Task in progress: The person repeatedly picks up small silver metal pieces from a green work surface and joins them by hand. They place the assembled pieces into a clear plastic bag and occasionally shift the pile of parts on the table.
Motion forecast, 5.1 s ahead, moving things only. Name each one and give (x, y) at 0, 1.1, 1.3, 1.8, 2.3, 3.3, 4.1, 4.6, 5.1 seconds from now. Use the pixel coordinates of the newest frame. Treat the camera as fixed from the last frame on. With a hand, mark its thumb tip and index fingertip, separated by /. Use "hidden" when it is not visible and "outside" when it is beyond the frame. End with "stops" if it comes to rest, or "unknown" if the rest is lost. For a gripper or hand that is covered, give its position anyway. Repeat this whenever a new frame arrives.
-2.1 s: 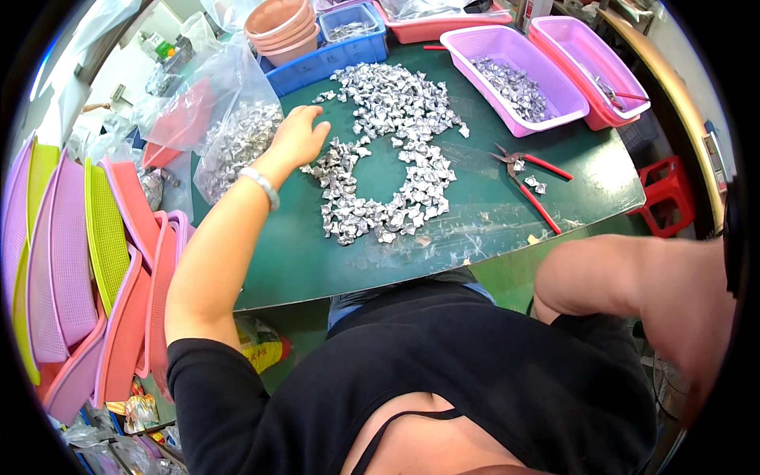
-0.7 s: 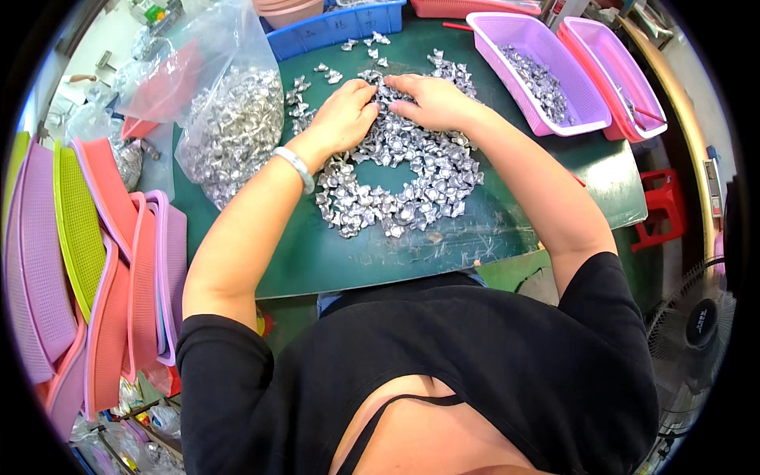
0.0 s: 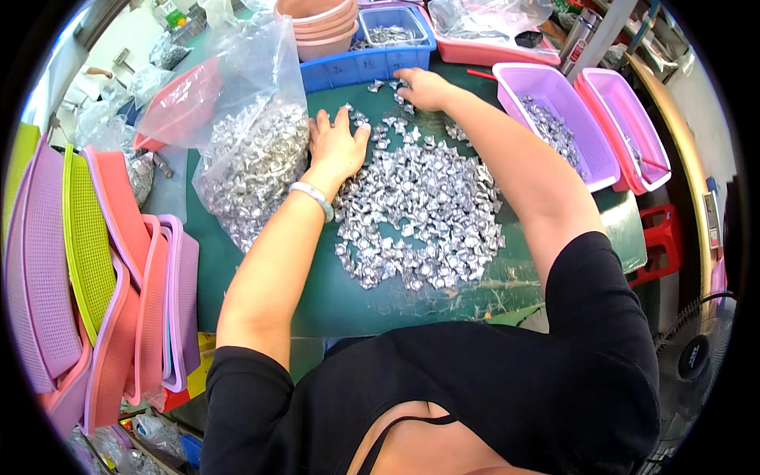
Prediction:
pile of small silver metal pieces: (418, 204) (418, 221) (417, 225) stops
small silver metal piece: hidden hidden hidden hidden hidden (409, 188) (407, 183) (405, 178) (384, 186)
left hand: (363, 129)/(338, 110) (403, 173)/(395, 164) (395, 173)/(391, 159) (382, 173)/(386, 168) (389, 184)/(395, 175) (410, 191)/(409, 178) (396, 175)/(404, 170) (391, 173)/(399, 168) (375, 171)/(387, 165)
right hand: (397, 94)/(393, 76) (424, 181)/(397, 152) (431, 182)/(405, 159) (418, 187)/(404, 157) (416, 188)/(405, 158) (422, 178)/(414, 140) (420, 186)/(414, 141) (424, 187)/(414, 145) (426, 190)/(412, 152)

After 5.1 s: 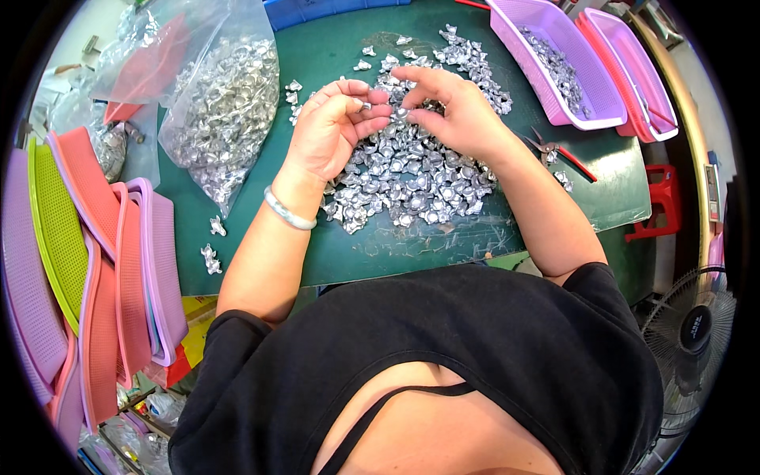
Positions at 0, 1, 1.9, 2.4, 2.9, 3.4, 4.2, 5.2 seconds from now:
small silver metal piece: (363, 106) (261, 205) (232, 227) stops
handful of small silver metal pieces: hidden hidden (378, 111) (351, 134) (364, 120) (365, 122) (358, 115) (346, 134)
left hand: (356, 95)/(369, 87) (259, 203)/(263, 202) (373, 105)/(384, 119) (360, 108)/(372, 123) (365, 111)/(372, 121) (367, 111)/(373, 110) (356, 102)/(366, 104) (350, 110)/(359, 120)
right hand: (415, 115)/(397, 72) (419, 124)/(394, 95) (401, 112)/(381, 74) (406, 130)/(381, 97) (404, 127)/(381, 95) (407, 119)/(388, 85) (406, 109)/(398, 73) (398, 118)/(386, 82)

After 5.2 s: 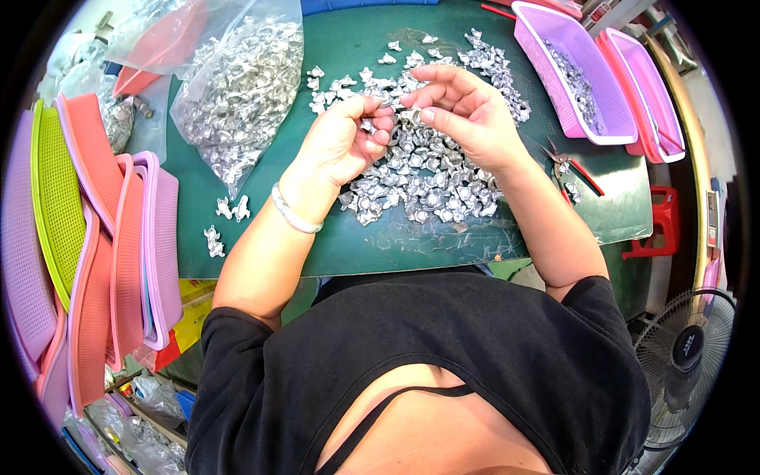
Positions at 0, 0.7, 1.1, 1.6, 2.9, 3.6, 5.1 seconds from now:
handful of small silver metal pieces: (368, 125) (386, 134) (384, 129) (380, 127) (379, 130) (383, 135) (384, 136)
left hand: (374, 101)/(382, 112) (400, 108)/(403, 114) (396, 109)/(400, 114) (390, 105)/(393, 112) (383, 103)/(387, 116) (396, 111)/(403, 114) (398, 109)/(405, 121)
right hand: (425, 113)/(415, 77) (428, 108)/(419, 78) (427, 106)/(417, 78) (438, 127)/(416, 84) (440, 125)/(415, 101) (436, 120)/(416, 88) (432, 117)/(421, 63)

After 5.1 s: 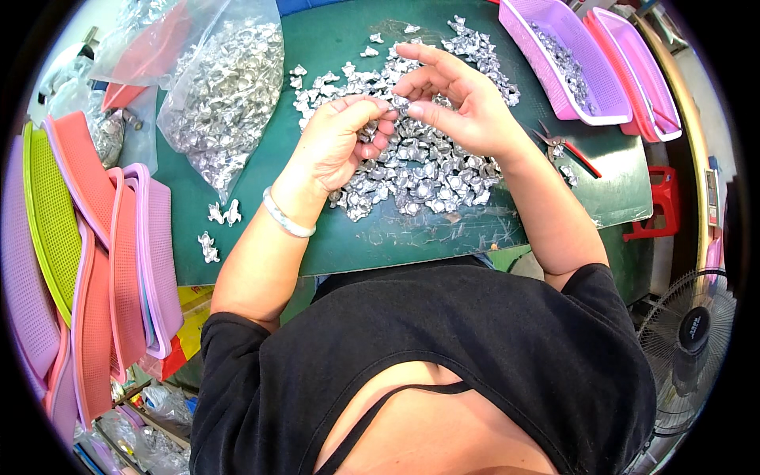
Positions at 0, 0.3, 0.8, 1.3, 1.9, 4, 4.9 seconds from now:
handful of small silver metal pieces: (368, 129) (368, 129) (370, 133) (371, 135) (372, 137) (386, 118) (376, 127)
left hand: (381, 101)/(390, 113) (380, 103)/(389, 113) (385, 105)/(393, 113) (389, 107)/(395, 113) (391, 110)/(395, 113) (375, 115)/(395, 84) (386, 112)/(391, 91)

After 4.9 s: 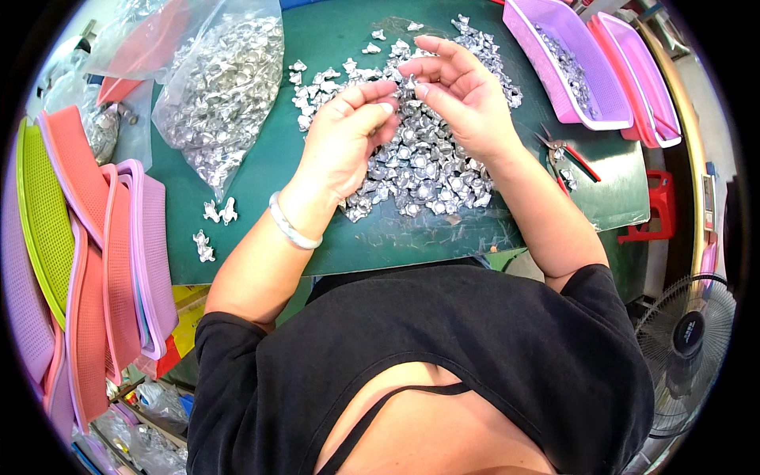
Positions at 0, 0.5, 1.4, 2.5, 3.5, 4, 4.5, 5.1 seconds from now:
handful of small silver metal pieces: (378, 126) (385, 128) (369, 115) (366, 111) (366, 110) (380, 127) stops
left hand: (388, 111)/(394, 89) (400, 138)/(394, 119) (396, 111)/(390, 98) (397, 107)/(392, 95) (390, 100)/(386, 83) (383, 99)/(395, 102) (384, 99)/(394, 108) (375, 95)/(392, 112)
right hand: (422, 87)/(418, 45) (425, 91)/(417, 48) (415, 105)/(405, 55) unknown

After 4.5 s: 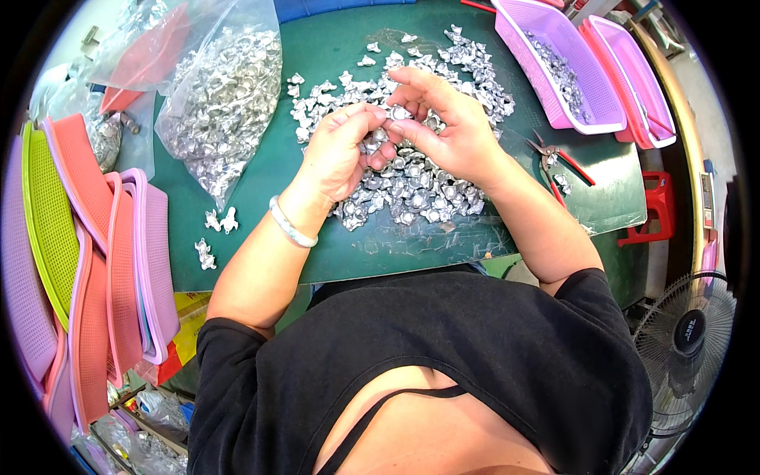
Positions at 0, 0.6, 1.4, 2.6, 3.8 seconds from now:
left hand: (378, 111)/(387, 119) (369, 107)/(386, 124) (376, 111)/(392, 129) (389, 119)/(394, 128) (425, 129)/(426, 112)
right hand: (400, 126)/(395, 73) (404, 114)/(399, 70) (408, 114)/(395, 70) (658, 441)/(649, 428) (665, 431)/(658, 438)

